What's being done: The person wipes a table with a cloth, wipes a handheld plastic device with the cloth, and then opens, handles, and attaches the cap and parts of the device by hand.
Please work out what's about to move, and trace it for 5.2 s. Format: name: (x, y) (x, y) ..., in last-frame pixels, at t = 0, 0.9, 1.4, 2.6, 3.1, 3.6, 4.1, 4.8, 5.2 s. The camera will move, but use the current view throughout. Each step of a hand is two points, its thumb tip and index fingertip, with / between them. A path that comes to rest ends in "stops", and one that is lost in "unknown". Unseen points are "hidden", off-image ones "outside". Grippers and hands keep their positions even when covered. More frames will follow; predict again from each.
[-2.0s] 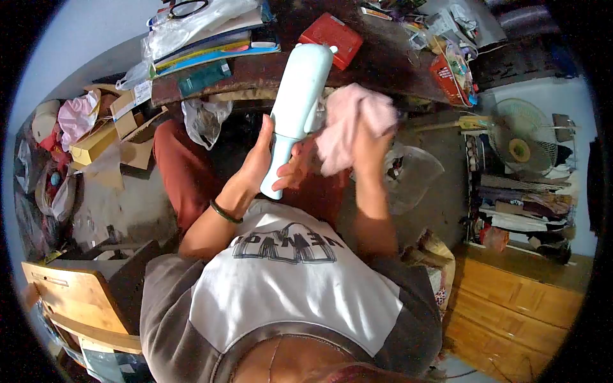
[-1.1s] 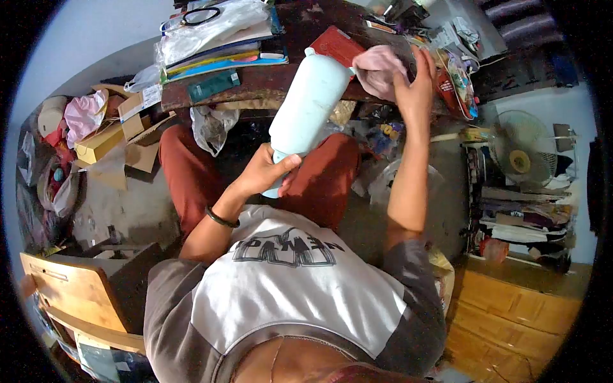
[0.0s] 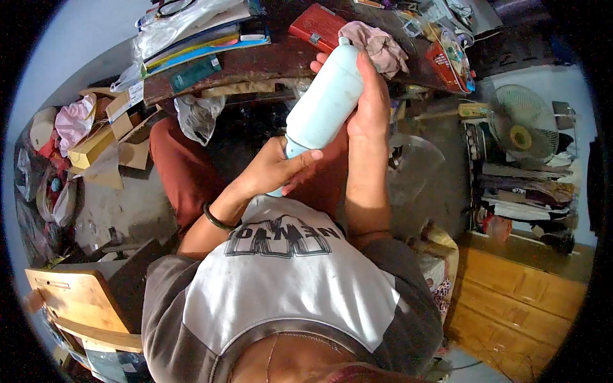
light blue plastic device with handle and ears: (321, 107) (325, 106) (297, 111) (287, 111) (285, 119) (274, 131) (257, 129) (285, 124) (279, 121)
light blue domed plastic cap: hidden hidden (298, 106) (261, 90) (264, 89) (254, 95) (237, 83) (285, 80) (294, 94)
left hand: (322, 152)/(306, 172) (317, 154)/(296, 139) (303, 137)/(290, 103) (252, 113)/(252, 73) (262, 107)/(249, 70) (258, 106)/(251, 87) (240, 88)/(269, 85) (304, 135)/(301, 105) (304, 138)/(289, 103)
right hand: (365, 53)/(340, 46) (378, 77)/(341, 58) (290, 122)/(307, 73) (313, 138)/(319, 101) (292, 155)/(298, 140) (283, 170)/(293, 183) (265, 175)/(257, 177) (288, 178)/(285, 169) (300, 119)/(308, 84)

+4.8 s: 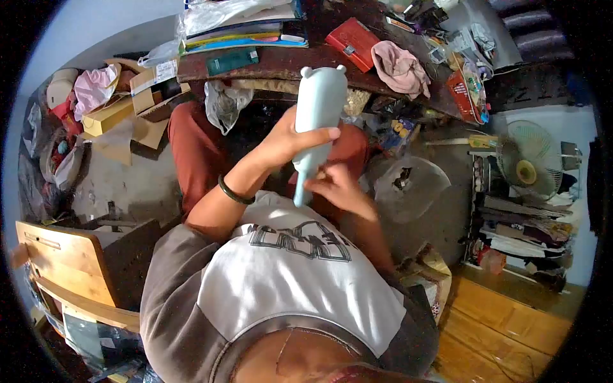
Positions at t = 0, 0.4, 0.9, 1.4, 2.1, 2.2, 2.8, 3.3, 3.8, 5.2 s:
light blue plastic device with handle and ears: (317, 123) (314, 118) (310, 128) (306, 151) (309, 146) (309, 147) (313, 156) (309, 150) stops
light blue domed plastic cap: (324, 82) (332, 96) (330, 103) (331, 116) (332, 115) (333, 117) (343, 132) (332, 120) stops
left hand: (336, 135)/(333, 109) (333, 139)/(322, 104) (324, 147)/(324, 121) (323, 155)/(332, 150) (326, 157)/(332, 147) (325, 160)/(330, 148) (328, 172)/(334, 160) (321, 156)/(332, 148) stops
right hand: (309, 176)/(306, 168) (335, 119)/(349, 88) (340, 122)/(344, 92) (340, 131)/(338, 99) (338, 136)/(342, 103) (336, 137)/(345, 107) (338, 148)/(352, 120) (338, 135)/(338, 105) stops

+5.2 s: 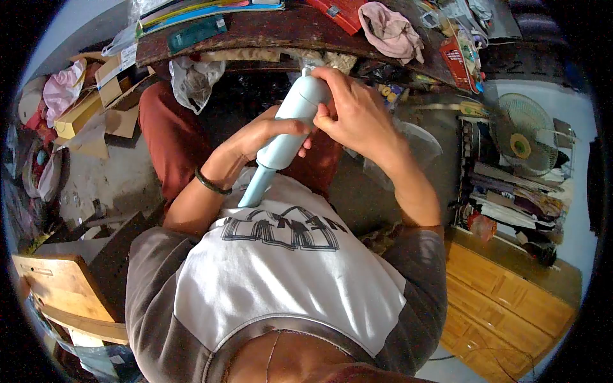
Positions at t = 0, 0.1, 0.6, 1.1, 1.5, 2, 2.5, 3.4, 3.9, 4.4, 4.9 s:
light blue plastic device with handle and ears: (289, 128) (290, 129) (297, 130) (293, 130) (293, 132) (299, 137) (293, 132) (290, 131) (291, 133) stops
light blue domed plastic cap: (312, 90) (313, 90) (323, 93) (316, 93) (317, 96) (327, 102) (320, 95) (312, 90) (312, 92) (314, 100) (312, 99)
left hand: (305, 129)/(316, 120) (305, 130)/(314, 120) (310, 139)/(318, 133) (307, 134)/(318, 121) (309, 137)/(319, 123) (314, 148)/(322, 139) (311, 136)/(315, 134) (309, 131)/(314, 128) (309, 134)/(315, 131) stops
right hand: (322, 104)/(318, 73) (321, 104)/(317, 72) (343, 86)/(335, 59) (325, 111)/(321, 77) (325, 113)/(323, 81) (352, 86)/(346, 66) (327, 112)/(328, 79) (322, 106)/(311, 67) (314, 112)/(306, 87) (321, 111)/(311, 93) (327, 109)/(313, 96)

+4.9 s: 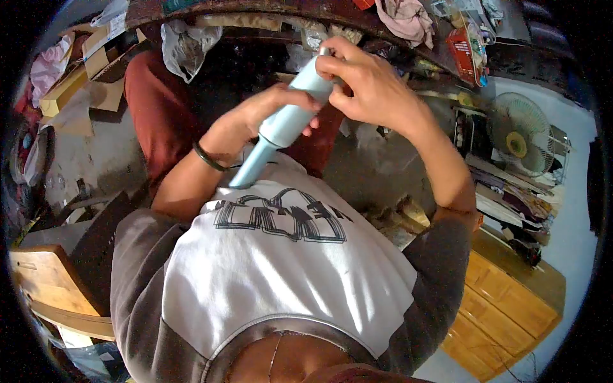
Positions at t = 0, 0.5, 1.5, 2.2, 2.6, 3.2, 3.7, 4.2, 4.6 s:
light blue plastic device with handle and ears: (292, 109) (285, 100) (289, 108) (289, 109) (291, 105) (285, 101) (285, 103) (290, 99) (290, 79)
light blue domed plastic cap: (321, 69) (315, 57) (319, 67) (318, 69) (319, 65) (315, 59) (313, 55) (310, 57) (305, 61)
left hand: (315, 105)/(321, 108) (303, 97)/(316, 94) (304, 106)/(317, 98) (303, 107)/(317, 101) (305, 104)/(318, 96) (316, 83)/(311, 55) (313, 75)/(301, 49) (316, 76)/(303, 47) (312, 84)/(300, 40)
right hand: (337, 81)/(324, 65) (328, 76)/(311, 35) (331, 82)/(324, 48) (328, 84)/(322, 51) (327, 82)/(323, 45) (325, 79)/(325, 38) (325, 79)/(323, 33) (324, 82)/(319, 35) (322, 84)/(323, 41)

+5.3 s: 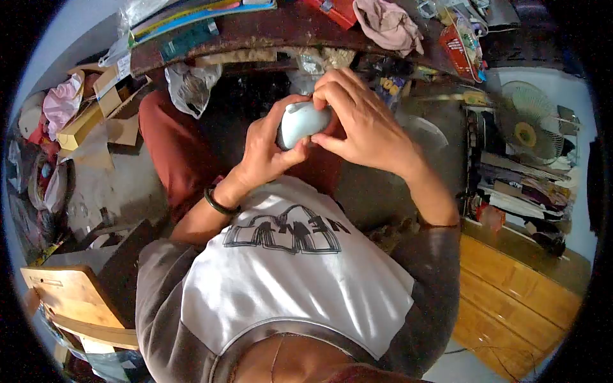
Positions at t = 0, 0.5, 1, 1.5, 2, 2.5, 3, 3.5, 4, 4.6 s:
light blue plastic device with handle and ears: (295, 131) (293, 136) (286, 129) (288, 129) (280, 125) (287, 130) (291, 119) (297, 123) stops
light blue domed plastic cap: (306, 123) (300, 112) (297, 81) (321, 77) (331, 93) (337, 103) (327, 93) (307, 90) stops
left hand: (310, 140)/(302, 99) (298, 125)/(297, 99) (280, 108)/(281, 88) (263, 88)/(292, 77) (249, 80)/(285, 82) (259, 83)/(291, 102) (275, 72)/(300, 95) (268, 77)/(305, 91) (284, 79)/(308, 96) (308, 99)/(309, 96)
right hand: (320, 131)/(327, 103) (307, 125)/(312, 97) (296, 97)/(307, 100) (336, 91)/(322, 79) (349, 102)/(340, 86) (352, 106)/(350, 84) (346, 101)/(340, 80) (314, 90)/(312, 78) (311, 92)/(311, 81) (318, 98)/(320, 84)

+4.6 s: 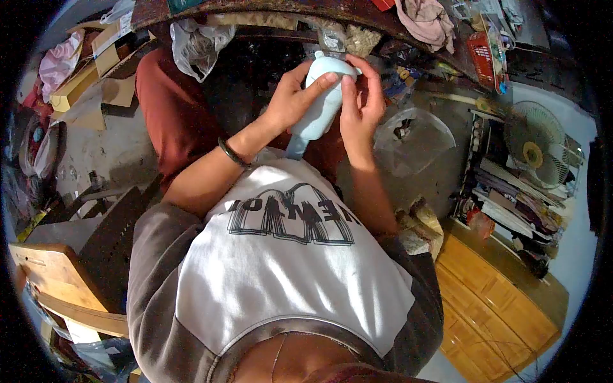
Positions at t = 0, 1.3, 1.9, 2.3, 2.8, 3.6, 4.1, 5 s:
light blue plastic device with handle and ears: (319, 101) (326, 112) (323, 114) (309, 99) (311, 97) (310, 103) (308, 111) (298, 104)
light blue domed plastic cap: (331, 72) (334, 96) (330, 85) (311, 61) (323, 57) (320, 68) (304, 87) (296, 93)
left hand: (333, 76)/(332, 73) (342, 109)/(331, 87) (320, 86)/(325, 83) (292, 55)/(309, 59) (314, 50)/(324, 61) (312, 56)/(321, 63) (280, 76)/(301, 78) (266, 86)/(290, 80)
right hand: (345, 77)/(349, 63) (351, 104)/(350, 78) (336, 97)/(352, 69) (316, 74)/(323, 46) (339, 51)/(325, 42) (333, 67)/(328, 49) (311, 105)/(333, 70) (308, 106)/(325, 73)

